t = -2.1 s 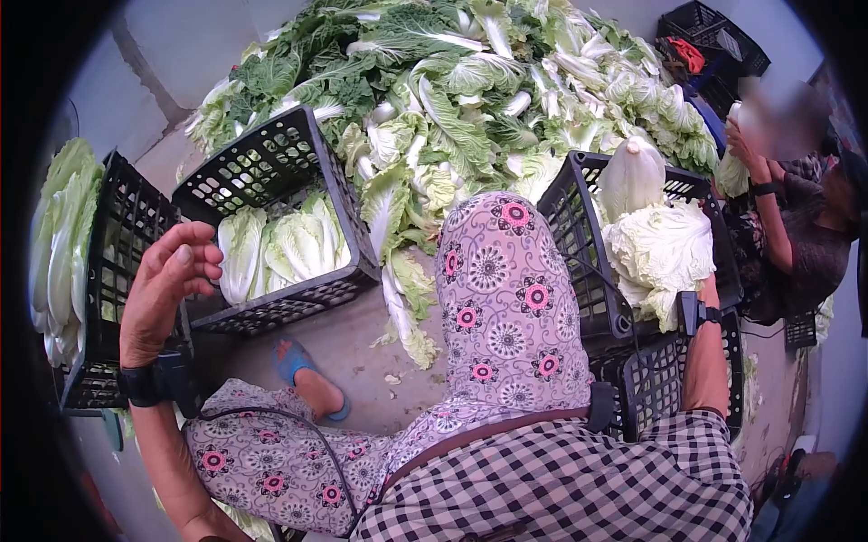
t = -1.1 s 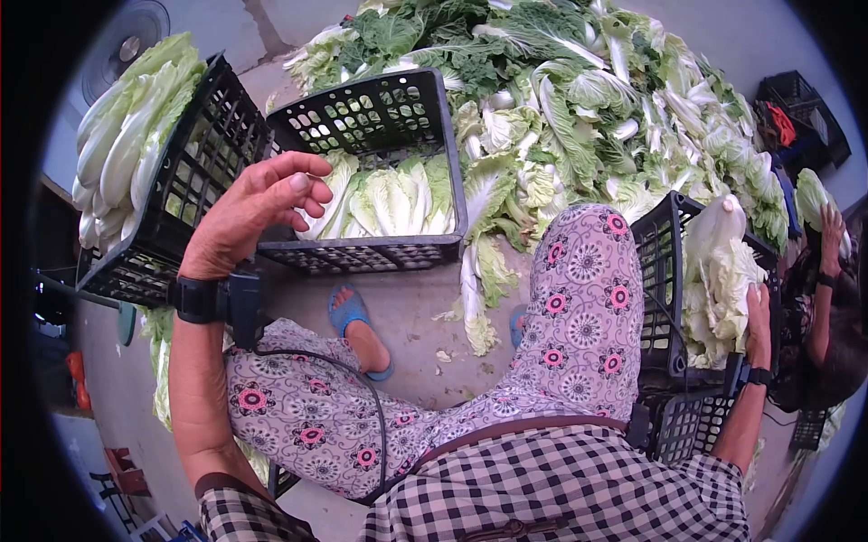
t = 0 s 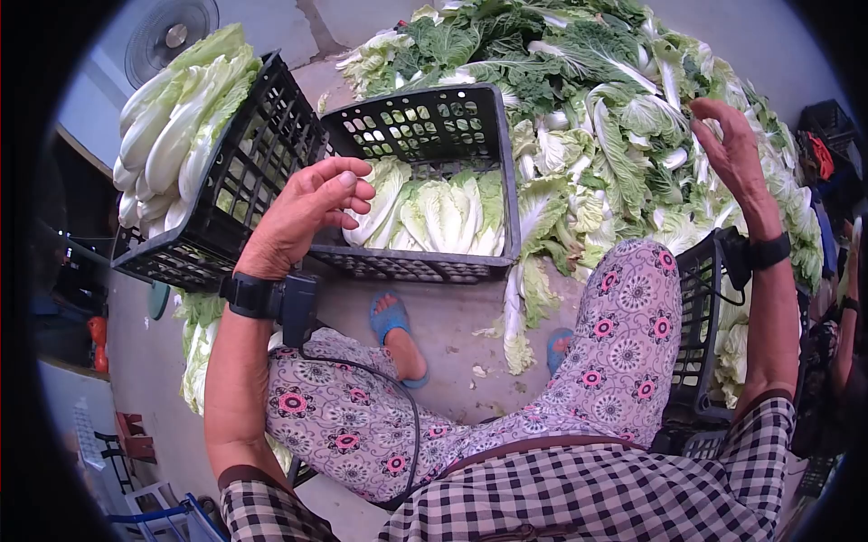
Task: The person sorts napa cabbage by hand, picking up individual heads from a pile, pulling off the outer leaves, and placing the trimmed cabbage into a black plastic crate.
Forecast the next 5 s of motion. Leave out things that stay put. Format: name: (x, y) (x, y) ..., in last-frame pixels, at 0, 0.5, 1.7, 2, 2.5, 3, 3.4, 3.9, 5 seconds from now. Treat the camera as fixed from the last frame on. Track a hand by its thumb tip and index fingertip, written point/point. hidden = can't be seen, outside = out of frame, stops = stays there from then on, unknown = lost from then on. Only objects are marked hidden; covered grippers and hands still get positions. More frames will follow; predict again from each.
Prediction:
plump pale napa cabbage: (445, 217) (445, 217) (457, 230) (443, 232) (464, 135) (497, 113) (512, 109) (520, 84) (586, 70)
left hand: (355, 173)/(369, 170) (411, 152)/(409, 159) (445, 234)/(469, 219) (442, 217)/(445, 219) (438, 146)/(437, 136) (491, 120)/(470, 82) (512, 89)/(502, 78) (525, 114)/(520, 98) (554, 80)/(541, 72)
right hand: (697, 121)/(697, 103) (538, 106)/(534, 93) (517, 146)/(513, 139) (520, 150)/(516, 140) (498, 166)/(498, 110) (521, 113)/(520, 79) (517, 135)/(510, 85) (531, 95)/(534, 59) (631, 67)/(623, 32)

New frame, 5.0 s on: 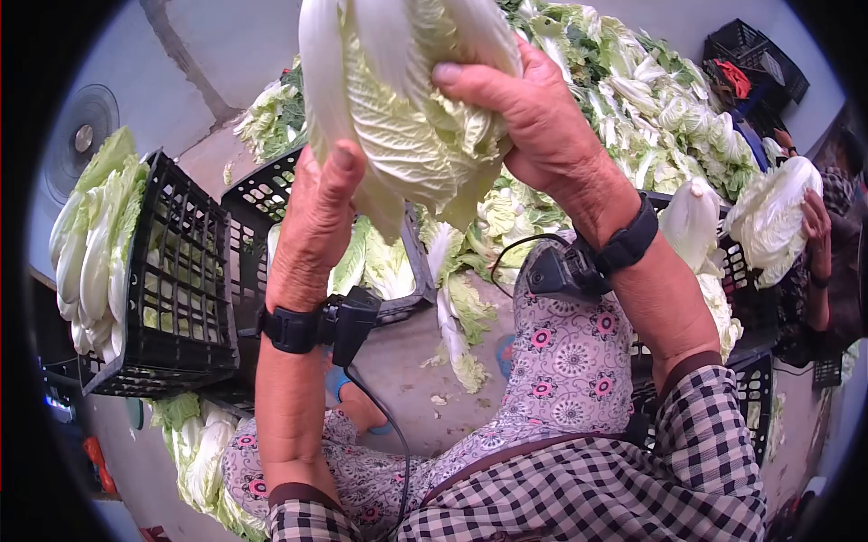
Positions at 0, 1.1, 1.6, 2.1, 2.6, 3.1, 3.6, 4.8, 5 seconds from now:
plump pale napa cabbage: (407, 95) (728, 127) (686, 285) (695, 286) stops
loose-leafed napa cabbage: (389, 264) (389, 264) (389, 264) (389, 264) (389, 264) (389, 264) (389, 264) (333, 197) (352, 201)
left hand: (344, 139)/(372, 111) (401, 147)/(412, 138) (408, 154)/(422, 142) (372, 158)/(383, 151) (316, 194)/(318, 191) (375, 238)/(373, 232) (390, 233)/(390, 224) (309, 165)/(315, 184) (318, 171)/(335, 190)
right hand: (444, 75)/(436, 34) (758, 136)/(748, 122) (709, 274)/(700, 277) (691, 237)/(690, 220) (511, 227)/(504, 196) (477, 264)/(463, 236) (492, 273)/(472, 245) (477, 257)/(453, 197) (450, 269)/(411, 153)

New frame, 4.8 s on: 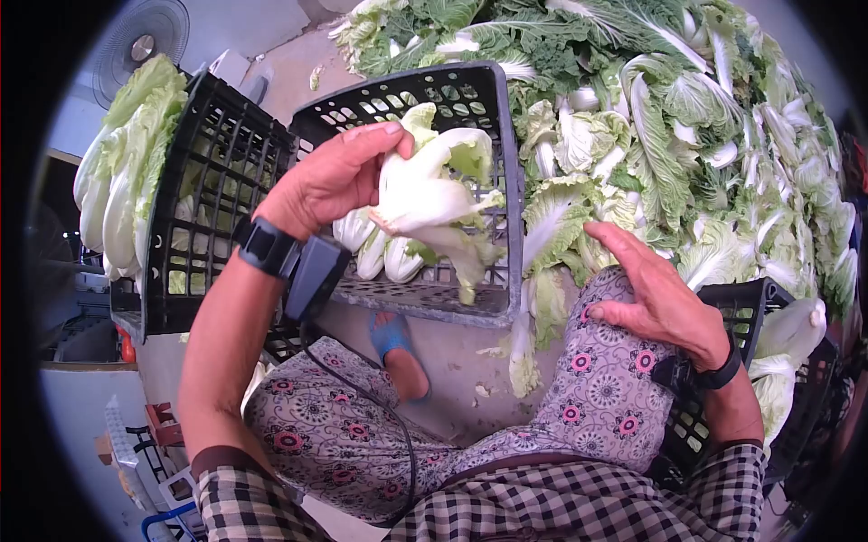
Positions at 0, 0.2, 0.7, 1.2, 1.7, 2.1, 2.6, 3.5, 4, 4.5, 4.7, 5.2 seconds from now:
loose-leafed napa cabbage: (434, 192) (470, 273) (499, 433) (450, 536) (800, 466) (786, 388) (769, 490) (769, 490) hidden hidden hidden hidden
large white napa cabbage: (353, 228) (353, 228) (353, 228) (353, 228) (353, 228) (353, 228) (353, 228) (353, 228) (353, 228) (353, 228) (353, 228) (379, 149)
left hand: (403, 128)/(408, 156) (416, 182)/(440, 216) (453, 446)/(451, 281) outside/(468, 367) (449, 468)/(473, 400) (453, 473)/(470, 406) (440, 450)/(459, 385) (326, 221)/(334, 214) (334, 191)/(334, 194) (352, 223)/(339, 225) (351, 223)/(338, 230) (357, 214)/(342, 223)
right hand: (596, 322)/(595, 231) (568, 364)/(586, 203) (503, 401)/(520, 279) (473, 463)/(496, 335) (836, 393)/(837, 353) (797, 366)/(790, 355) (790, 376)/(797, 347) (597, 389)/(592, 330) (592, 350)/(578, 293) (565, 323)/(542, 284) (566, 313)/(545, 275) (557, 290)/(541, 255)

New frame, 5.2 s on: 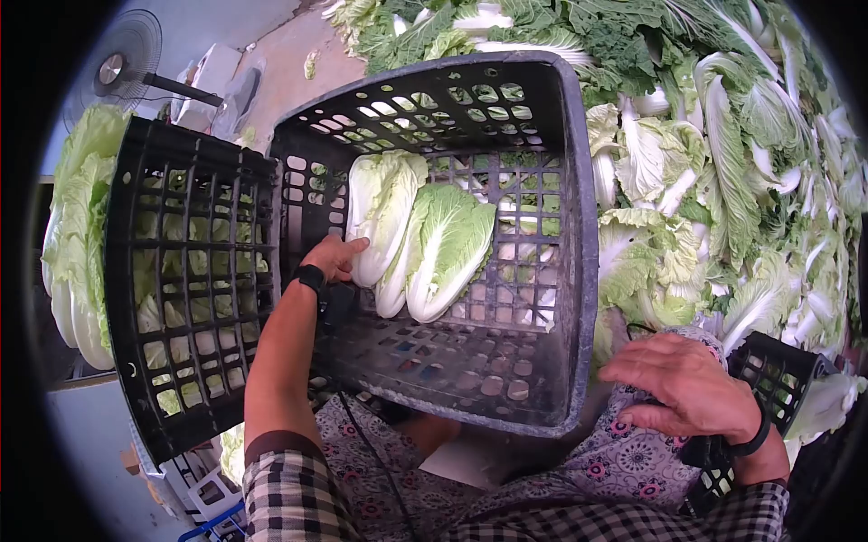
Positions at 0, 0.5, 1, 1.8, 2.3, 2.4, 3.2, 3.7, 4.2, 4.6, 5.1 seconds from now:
large white napa cabbage: (381, 214) (381, 223) (467, 506) outside outside outside hidden (805, 479) (800, 460) (808, 422) (807, 475)
left hand: (367, 245)/(351, 252) (382, 251)/(372, 251) outside/(444, 437) unknown
right hand: (625, 422)/(611, 372) (621, 424)/(609, 374) (628, 508)/(692, 488) unknown

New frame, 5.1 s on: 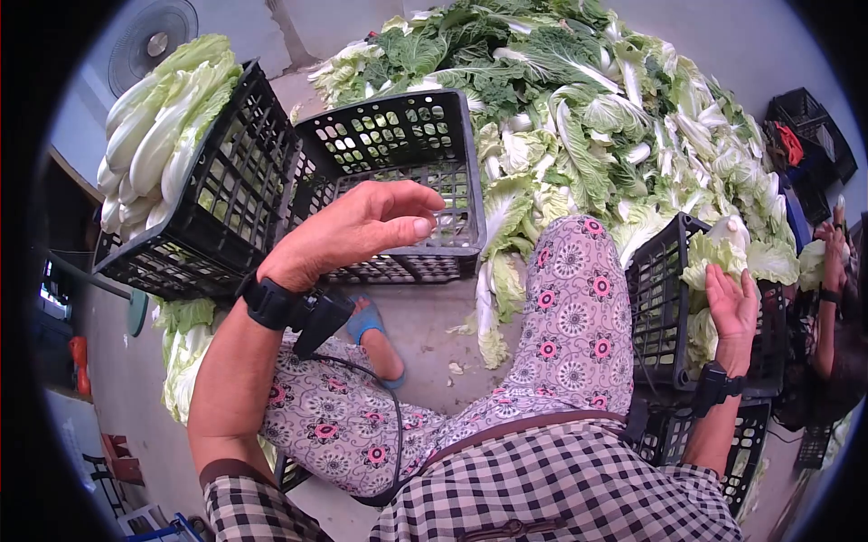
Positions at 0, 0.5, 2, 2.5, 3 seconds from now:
slim green napa cabbage: (349, 220) (349, 220) (349, 220) (348, 204) (375, 199)
left hand: (438, 228)/(442, 207) (412, 207)/(418, 201) (401, 181)/(399, 178) (388, 226)/(369, 216) (377, 222)/(367, 219)
right hand: (743, 268)/(722, 263) (668, 169)/(649, 157) (423, 136)/(417, 129) (435, 140)/(428, 136) (433, 147)/(427, 140)

